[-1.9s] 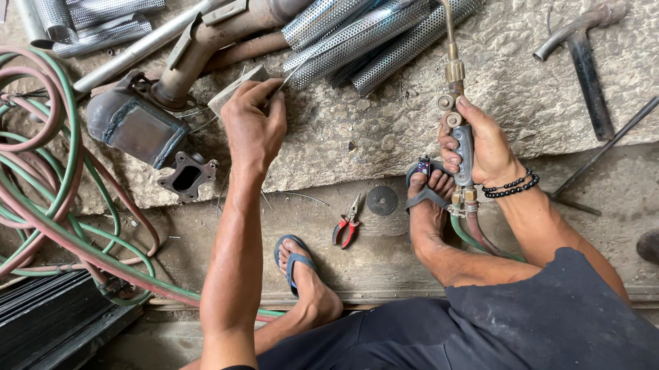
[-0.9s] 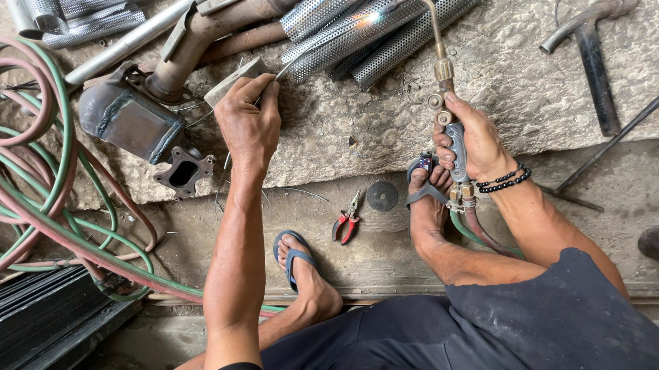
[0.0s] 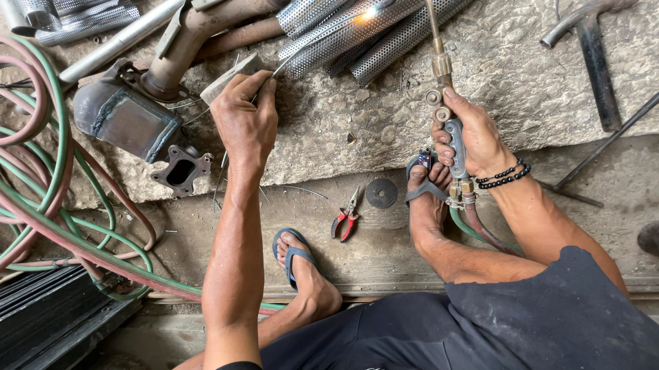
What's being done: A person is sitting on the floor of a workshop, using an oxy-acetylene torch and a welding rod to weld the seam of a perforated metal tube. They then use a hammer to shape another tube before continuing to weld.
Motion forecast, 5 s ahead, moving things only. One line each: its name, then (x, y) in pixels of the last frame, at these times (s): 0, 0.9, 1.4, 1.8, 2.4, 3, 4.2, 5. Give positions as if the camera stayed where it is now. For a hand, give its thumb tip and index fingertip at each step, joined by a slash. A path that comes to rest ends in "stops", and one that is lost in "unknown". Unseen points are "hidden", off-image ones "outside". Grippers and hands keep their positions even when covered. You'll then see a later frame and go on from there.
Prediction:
brass oxy-acetylene torch: (446, 107) (445, 108) (445, 106) (460, 104) (437, 122) (454, 109) (457, 104) (431, 116)
thin welding rod: (280, 67) (280, 67) (273, 65) (270, 68) (248, 101) (272, 84) (277, 73) (271, 82)
left hand: (271, 86)/(276, 80) (271, 86)/(276, 80) (263, 86)/(270, 78) (249, 108)/(255, 100) (225, 147)/(230, 141) (254, 120)/(257, 116) (262, 104)/(269, 98) (251, 117)/(258, 111)
right hand: (447, 89)/(438, 124) (446, 92)/(439, 127) (447, 87)/(438, 122) (471, 88)/(447, 124) (445, 108)/(428, 140) (465, 97)/(441, 133) (465, 89)/(444, 124) (434, 102)/(425, 132)

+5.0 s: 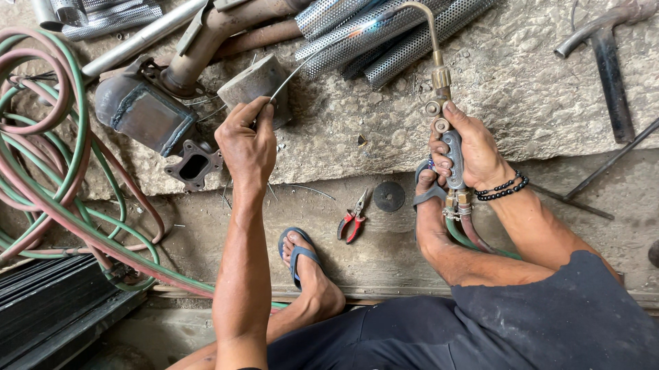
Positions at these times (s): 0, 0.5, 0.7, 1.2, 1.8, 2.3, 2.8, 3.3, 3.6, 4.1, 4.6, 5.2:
brass oxy-acetylene torch: (444, 117) (441, 117) (440, 117) (439, 116) (439, 116) (471, 99) (497, 93) (496, 94) (492, 96) (492, 96) (486, 99) (480, 101)
thin welding rod: (288, 78) (289, 80) (290, 79) (291, 76) (290, 78) (296, 64) (319, 47) (318, 49) stops
left hand: (268, 111)/(275, 106) (272, 110)/(278, 105) (272, 111)/(278, 106) (273, 108)/(280, 103) (273, 107)/(280, 102) (278, 96)/(284, 91) (304, 72)/(312, 65) (303, 72)/(311, 66) (305, 73)/(313, 66) stops
right hand: (447, 104)/(437, 133) (443, 102)/(436, 132) (441, 103)/(434, 133) (442, 102)/(434, 132) (441, 99)/(433, 130) (484, 81)/(460, 118) (511, 81)/(483, 120) (508, 79)/(481, 119) (504, 77)/(479, 116) (503, 78)/(479, 117) (493, 81)/(473, 118) (486, 87)/(472, 121)

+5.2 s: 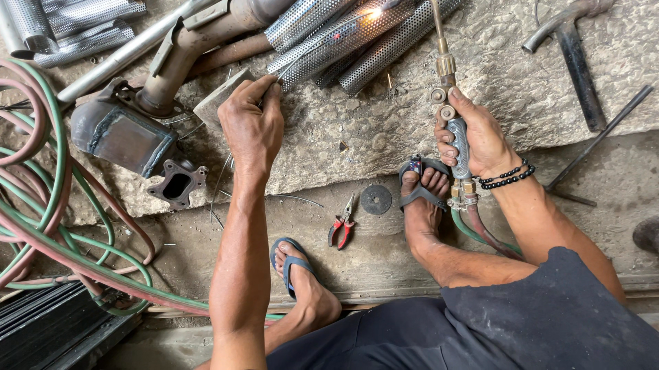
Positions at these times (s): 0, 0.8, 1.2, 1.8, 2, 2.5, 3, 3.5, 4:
brass oxy-acetylene torch: (449, 105) (447, 105) (455, 107) (426, 123) (429, 114) (469, 103) (439, 90) (445, 103) (413, 114)
thin welding rod: (286, 70) (285, 70) (255, 64) (81, 229) (82, 241) (125, 170) (186, 103) (218, 96) (216, 99)
left hand: (275, 93)/(282, 84) (274, 92)/(281, 84) (227, 114)/(233, 103) (52, 296)/(46, 283) (51, 319)/(46, 303) (87, 230)/(90, 213) (154, 164)/(161, 154) (197, 148)/(198, 136) (201, 146)/(203, 138)
right hand: (453, 92)/(443, 125) (451, 93)/(440, 128) (463, 88)/(443, 126) (415, 153)/(424, 149) (421, 145)/(423, 143) (464, 133)/(464, 134) (424, 118)/(430, 123) (426, 122)/(436, 132) (424, 102)/(405, 136)

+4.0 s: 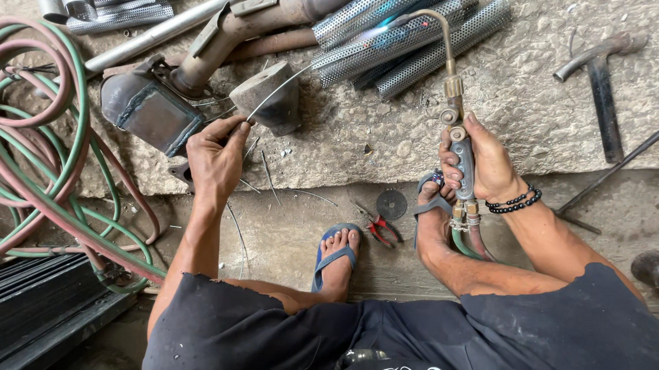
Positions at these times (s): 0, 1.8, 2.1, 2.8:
brass oxy-acetylene torch: (457, 127) hidden (640, 180) hidden
thin welding rod: (276, 90) (318, 161) stops
left hand: (250, 133)/(254, 126) (308, 114)/(298, 65) (318, 96)/(308, 49) (335, 107)/(319, 81)

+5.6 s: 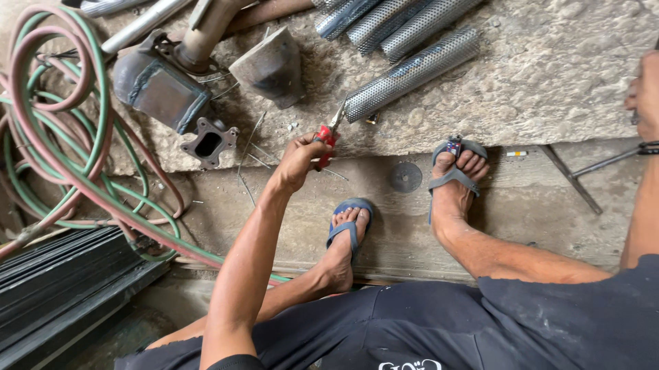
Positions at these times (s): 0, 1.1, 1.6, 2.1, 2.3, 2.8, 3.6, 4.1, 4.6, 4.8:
perforated metal tube: (412, 75) (417, 92) (414, 89) (415, 87) (414, 89) (410, 90) (466, 69) (466, 65) (383, 18) (391, 12)
metal hammer: hidden (521, 64) (513, 62) (529, 48) (523, 45) (506, 63) (453, 102) (442, 108) (594, 45) (589, 50)
red-handled pliers: (327, 136) (360, 167) (356, 164) (356, 162) (355, 162) (351, 164) (378, 132) (378, 133) (328, 84) (325, 75)
left hand: (331, 155)/(331, 152) (368, 179)/(355, 188) (363, 177)/(354, 188) (363, 176)/(353, 187) (362, 176)/(350, 187) (361, 178)/(347, 188) (377, 149)/(378, 147) (379, 149)/(379, 147) (332, 101)/(330, 109) (335, 92)/(331, 97)
right hand: (644, 60)/(647, 78) (516, 101)/(539, 103) (511, 97)/(534, 100) (515, 85)/(546, 91) (519, 80)/(542, 89) (509, 96)/(533, 105) (457, 131)/(476, 126) (452, 137)/(473, 133) (566, 97)/(569, 112) (565, 100)/(561, 114)

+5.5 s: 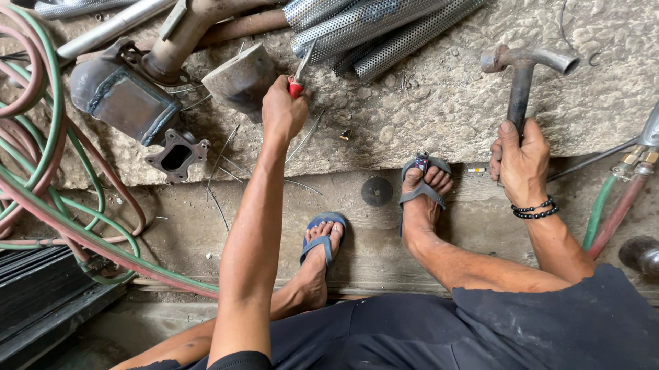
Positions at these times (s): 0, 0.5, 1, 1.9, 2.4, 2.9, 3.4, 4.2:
brass oxy-acetylene torch: (647, 139) (647, 139) (647, 139) (647, 139) outside (652, 155) outside (478, 181)
perforated metal tube: (366, 23) (372, 29) (384, 29) (396, 30) (395, 23) stops
metal hammer: (521, 90) (513, 98) (505, 100) (505, 113) (501, 116) stops
red-handled pliers: (297, 82) (305, 99) (326, 102) (326, 105) (339, 174) (360, 193) (352, 202) (352, 202)
small dark lighter: (421, 162) (421, 162) (421, 162) (421, 162) (421, 162) (421, 162) (421, 160) (362, 115)
left hand: (306, 97)/(301, 101) (307, 109)/(309, 112) (340, 116)/(331, 119) (339, 124)/(331, 118) (347, 179)/(337, 188) (374, 216)/(359, 201) (432, 169)/(427, 158) (340, 95)/(374, 98)
right hand: (506, 127)/(507, 141) (499, 131)/(500, 145) (493, 131)/(493, 147) (484, 138)/(487, 152) (592, 112)/(620, 118) (421, 168)/(440, 159) (412, 191)/(415, 186) (435, 191)/(429, 185)

